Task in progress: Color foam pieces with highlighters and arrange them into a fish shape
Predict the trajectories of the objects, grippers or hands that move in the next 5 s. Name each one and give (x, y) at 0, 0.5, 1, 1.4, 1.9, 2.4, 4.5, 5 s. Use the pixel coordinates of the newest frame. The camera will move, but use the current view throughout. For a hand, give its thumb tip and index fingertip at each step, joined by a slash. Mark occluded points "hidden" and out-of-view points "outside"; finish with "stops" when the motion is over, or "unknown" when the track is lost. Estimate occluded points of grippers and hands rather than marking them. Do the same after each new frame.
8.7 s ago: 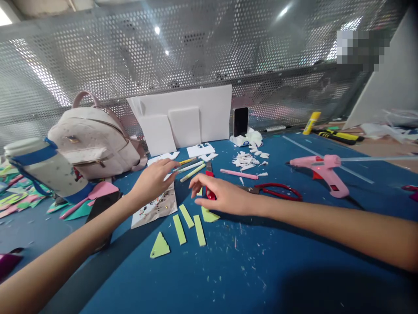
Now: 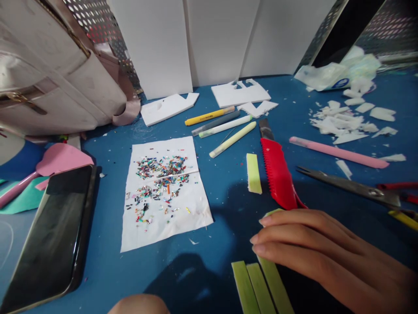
green triangular foam fish head: hidden hidden (215, 292) (215, 303) (217, 313) stops
green foam strip: (245, 290) (245, 290) (245, 290) (245, 290) (245, 290) (243, 304) outside outside
green foam strip: (276, 286) (277, 287) (277, 294) outside outside (287, 308) (286, 304) (286, 304)
green foam strip: (253, 174) (253, 174) (253, 174) (253, 174) (253, 174) (253, 174) (259, 191) (308, 274)
right hand: outside/(256, 250) outside/(257, 253) outside/(256, 257) outside/(266, 280) outside/(269, 281) outside/(270, 273) (267, 226)/(242, 172) outside/(312, 261)

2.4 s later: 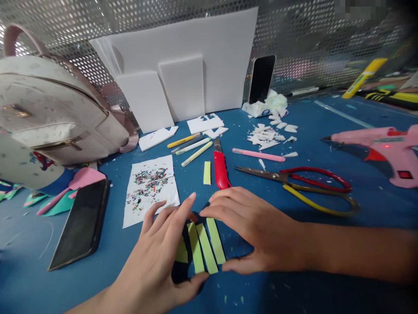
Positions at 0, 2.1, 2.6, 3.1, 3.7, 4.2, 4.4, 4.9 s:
green foam strip: (207, 173) (207, 182) (228, 222) stops
right hand: (221, 272)/(202, 218) (206, 198)/(194, 171) (251, 256)/(215, 204) (267, 249)/(233, 207) (275, 244)/(240, 203) (258, 180)/(235, 148) (217, 121)/(202, 113) (207, 118)/(205, 133)

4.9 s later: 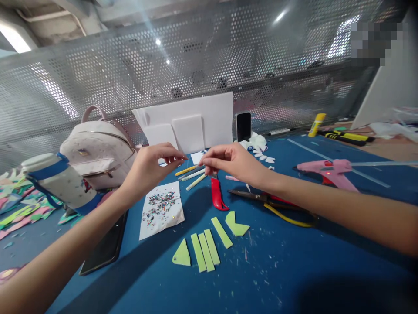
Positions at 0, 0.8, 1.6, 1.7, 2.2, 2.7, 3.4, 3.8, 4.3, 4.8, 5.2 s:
left hand: (186, 159)/(187, 159) (201, 186)/(203, 186) (192, 231)/(192, 205) (198, 258)/(191, 210) (195, 264)/(192, 211) (203, 261)/(200, 205) (210, 256)/(208, 200) (222, 254)/(214, 195) (223, 251)/(219, 196) (244, 250)/(232, 189) (239, 240)/(231, 189)
right hand: (200, 161)/(200, 167) (209, 183)/(209, 190) (231, 198)/(228, 203) (237, 198)/(235, 203) (245, 204)/(246, 211) (250, 207)/(248, 214) (250, 208)/(248, 214) (249, 207)/(248, 214) (251, 209)/(250, 216) (253, 204)/(252, 212) (254, 204)/(253, 212)

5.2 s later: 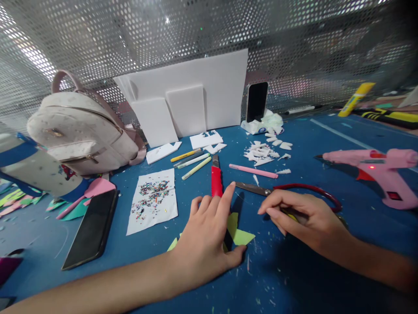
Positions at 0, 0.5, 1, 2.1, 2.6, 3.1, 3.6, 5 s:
left hand: (240, 245)/(236, 185) (236, 236)/(224, 174) (227, 220)/(238, 207) (203, 229)/(206, 238) (177, 229)/(182, 240) (151, 243)/(161, 245) (149, 251)/(164, 253) (217, 226)/(220, 220)
right hand: (265, 207)/(262, 216) (263, 209)/(259, 217) (253, 219)/(249, 224) (231, 226)/(230, 232) (245, 210)/(245, 216) (250, 221)/(248, 224) (250, 220)/(247, 226) (241, 228)/(235, 231)

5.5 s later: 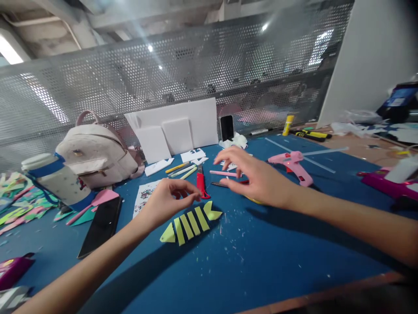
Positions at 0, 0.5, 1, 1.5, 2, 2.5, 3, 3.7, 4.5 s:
scissors with red and yellow handles: (243, 187) (246, 188) (251, 196) (240, 205) (251, 186) (222, 152) (222, 152) (218, 163) (232, 209)
left hand: (200, 193)/(197, 194) (191, 181)/(190, 182) (190, 174)/(191, 171) (195, 174)/(197, 176) (182, 164)/(186, 164) (191, 178)/(195, 179) (184, 180)/(188, 181) (174, 176)/(179, 176) (178, 174)/(181, 173)
right hand: (223, 179)/(216, 166) (253, 192)/(251, 187) (252, 198)/(265, 222) (240, 205)/(262, 233) (253, 196)/(266, 215) (206, 172)/(220, 165) (208, 172)/(220, 166) (208, 173)/(215, 174) (229, 213)/(256, 247)

